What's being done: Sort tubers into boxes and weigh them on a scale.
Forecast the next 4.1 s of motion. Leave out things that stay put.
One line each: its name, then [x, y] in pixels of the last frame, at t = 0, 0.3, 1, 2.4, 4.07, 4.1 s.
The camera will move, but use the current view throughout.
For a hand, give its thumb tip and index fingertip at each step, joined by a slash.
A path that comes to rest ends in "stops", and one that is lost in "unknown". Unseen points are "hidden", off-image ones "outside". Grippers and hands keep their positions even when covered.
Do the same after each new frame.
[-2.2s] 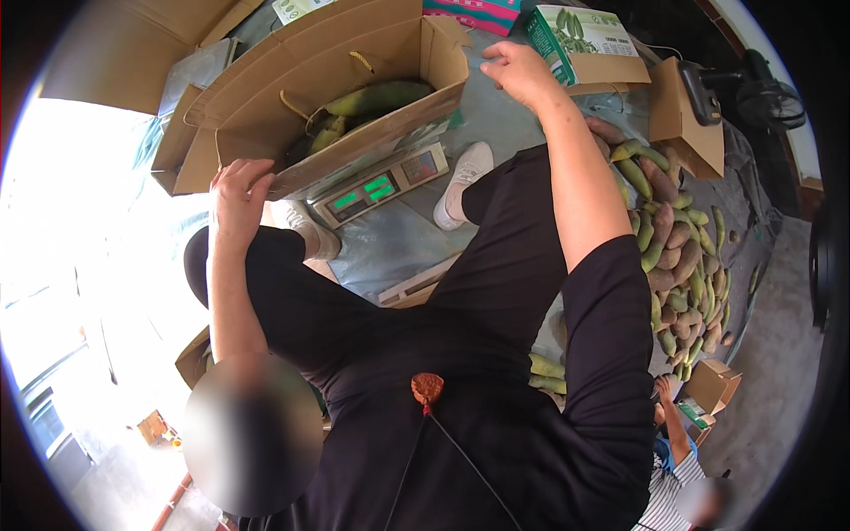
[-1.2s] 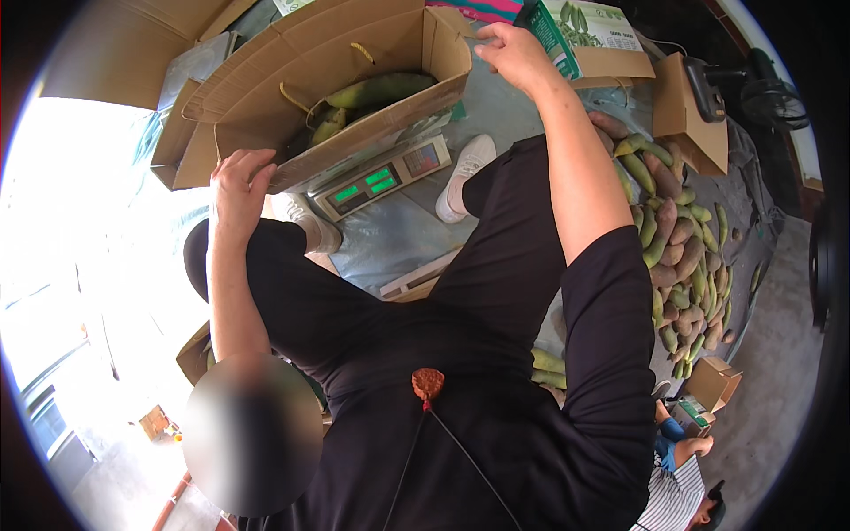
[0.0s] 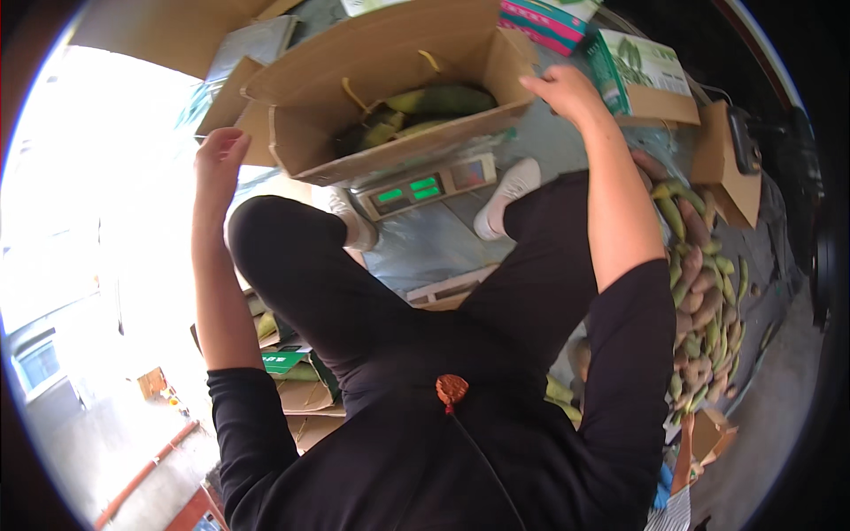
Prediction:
cardboard gift box with yellow handles: [392, 100] [393, 95] [371, 95] [383, 103] [388, 95] [387, 93]
left hand: [245, 136]/[241, 131] [278, 137]/[271, 151] [273, 143]/[267, 142] [277, 148]/[269, 149] [300, 136]/[287, 156] [297, 138]/[284, 158]
right hand: [525, 84]/[542, 91] [511, 90]/[530, 84] [591, 19]/[592, 14] [567, 226]/[572, 215] [532, 42]/[541, 40] [526, 50]/[539, 48]

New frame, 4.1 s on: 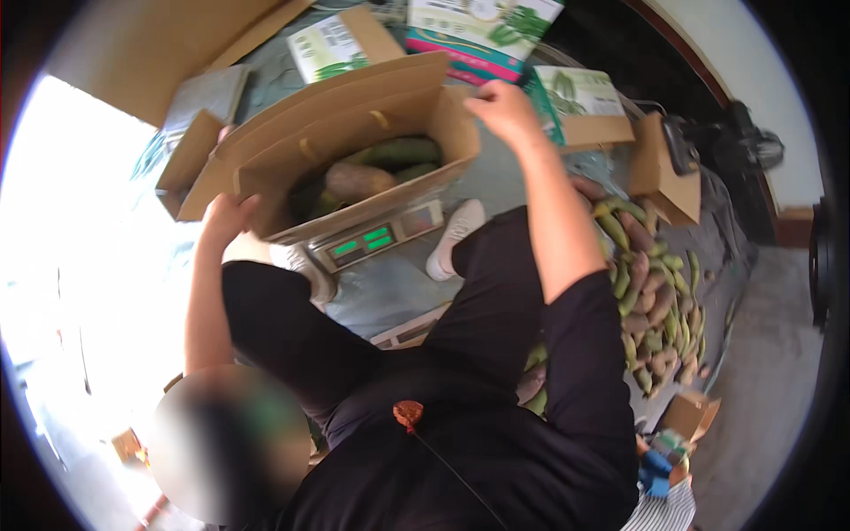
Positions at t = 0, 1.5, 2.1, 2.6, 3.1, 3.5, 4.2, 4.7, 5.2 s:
cardboard gift box with yellow handles: [343, 153] [370, 150] [348, 159] [344, 154] [269, 172] [169, 264] [185, 323] [170, 316] [170, 316]
left hand: [258, 198]/[246, 218] [254, 194]/[240, 217] [263, 192]/[248, 218] [268, 194]/[257, 217] [219, 217]/[214, 226] [148, 316]/[147, 310] [173, 361]/[171, 360] [182, 301]/[184, 296] [219, 237]/[225, 225]
right hand: [470, 103]/[482, 98] [448, 119]/[471, 109] [456, 118]/[477, 112] [464, 114]/[475, 110] [406, 101]/[417, 95] [246, 199]/[263, 190] [286, 214]/[289, 209] [353, 144]/[354, 135] [570, 192]/[569, 194]

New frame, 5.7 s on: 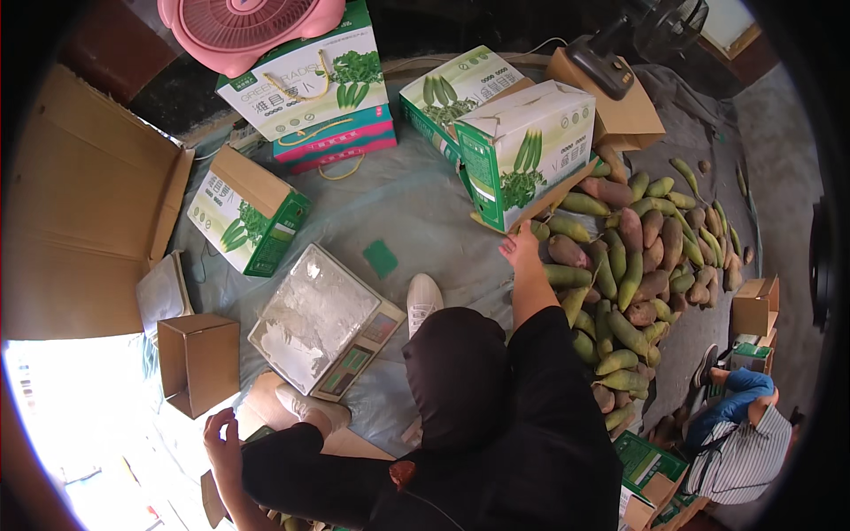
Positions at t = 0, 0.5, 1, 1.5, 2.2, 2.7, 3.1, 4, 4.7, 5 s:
cardboard gift box with yellow handles: [527, 153] [525, 126] [428, 204] [203, 307] [256, 395] [282, 360] [292, 353] [286, 340] [275, 360] [267, 371]
thick green radish: hidden hidden hidden hidden hidden hidden [562, 318] [556, 315] [505, 239] [259, 277]
left hand: [230, 424]/[230, 414] [241, 421]/[238, 409] [247, 437]/[242, 424] [257, 451]/[250, 439] [290, 410]/[265, 380] [294, 392]/[290, 380] [295, 391]/[288, 378] [289, 396]/[288, 385] stops
right hand: [527, 218]/[515, 226] [554, 173]/[542, 165] [481, 196]/[474, 180] [355, 299]/[352, 282] [351, 314]/[339, 312] [427, 279]/[419, 261] [488, 363]/[485, 356] [553, 309]/[576, 300] [496, 265]/[504, 223] [282, 340]/[246, 286]

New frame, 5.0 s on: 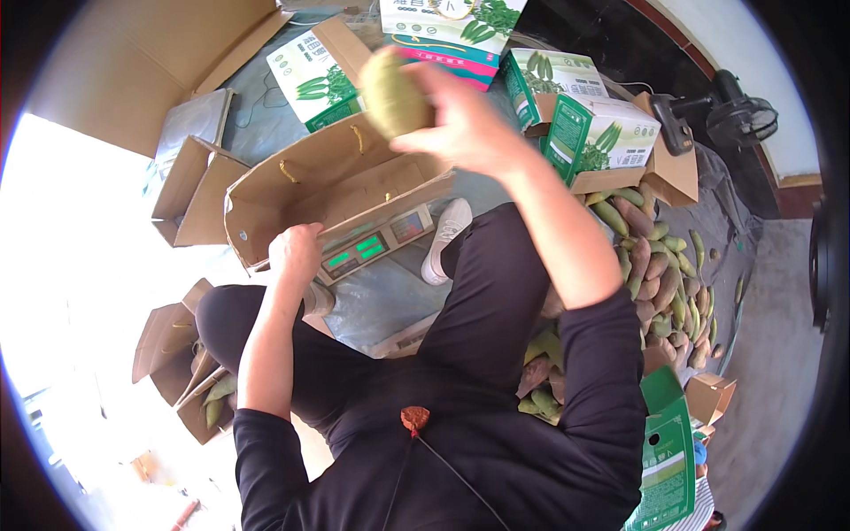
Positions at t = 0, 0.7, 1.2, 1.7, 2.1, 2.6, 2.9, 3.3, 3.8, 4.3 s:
green and white printed box: [600, 142] [600, 142] [600, 142] [600, 142] [600, 142] [605, 125] [614, 97] [601, 63] [587, 64] [574, 99]
thick green radish: [394, 93] [372, 153] [363, 179] stops
right hand: [395, 145]/[395, 85] [344, 204]/[340, 185] [526, 148]/[532, 133] [540, 292]/[553, 277] [566, 208]/[561, 215] [587, 177]/[580, 181] [612, 150]/[617, 149] [638, 120]/[644, 120] [583, 108]/[600, 108] [516, 223]/[517, 218]

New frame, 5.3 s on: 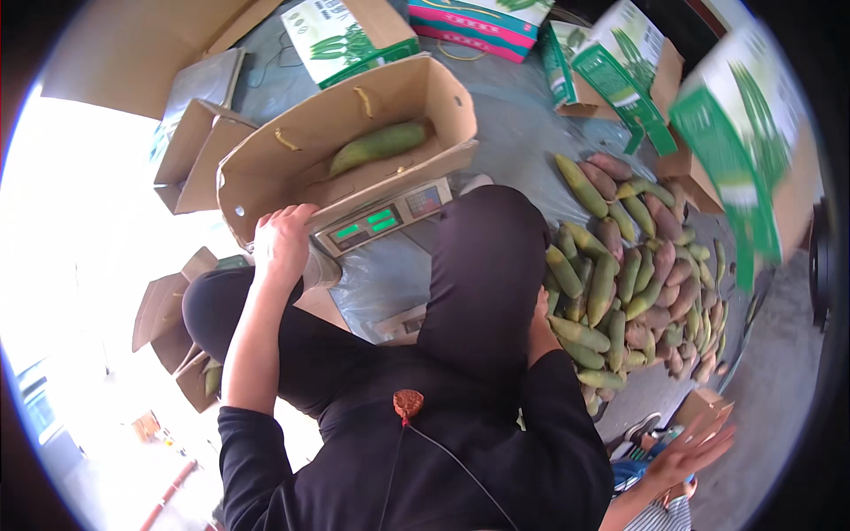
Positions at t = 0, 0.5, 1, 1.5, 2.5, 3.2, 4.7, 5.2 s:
cardboard gift box with yellow handles: [345, 146] [352, 146] [339, 151] [322, 165] [342, 156] [342, 146] [342, 154] [351, 151]
green radish: hidden hidden [596, 183] [341, 102] hidden hidden hidden hidden
curved green radish: [579, 335] [579, 335] [579, 335] [579, 335] [579, 335] [579, 333] [336, 160] [336, 160]
right hand: [521, 299]/[532, 287] [527, 285]/[536, 287] [591, 201]/[623, 172] [356, 126]/[346, 69] [580, 275]/[584, 261] [541, 316]/[543, 316] [485, 119]/[481, 95] [562, 285]/[567, 282]

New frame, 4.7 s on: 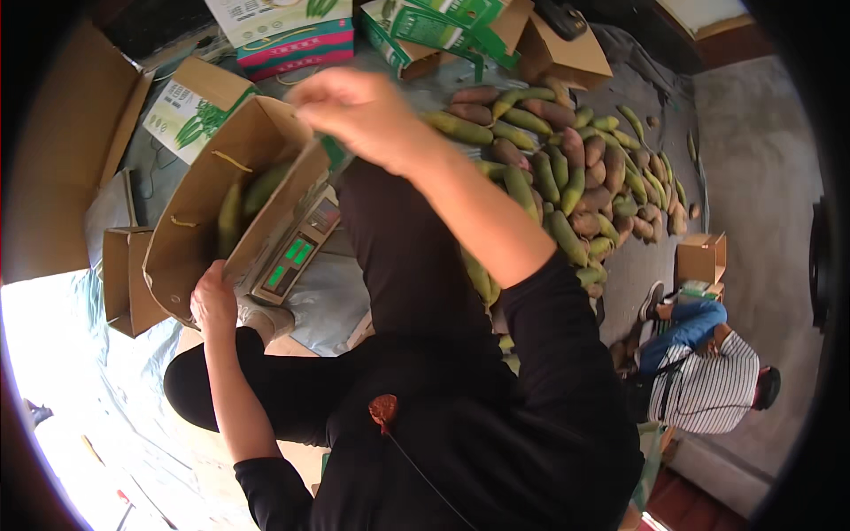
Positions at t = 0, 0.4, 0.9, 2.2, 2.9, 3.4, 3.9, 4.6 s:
long green radish: [474, 272] [474, 272] [466, 253] [466, 152] [241, 186] [252, 205] stops
right hand: [302, 113]/[296, 97] [491, 221]/[495, 217] [463, 292]/[483, 281] [499, 191]/[486, 187] [230, 227]/[226, 243] [446, 123]/[435, 115] [476, 250]/[486, 235] [482, 270]/[498, 255]

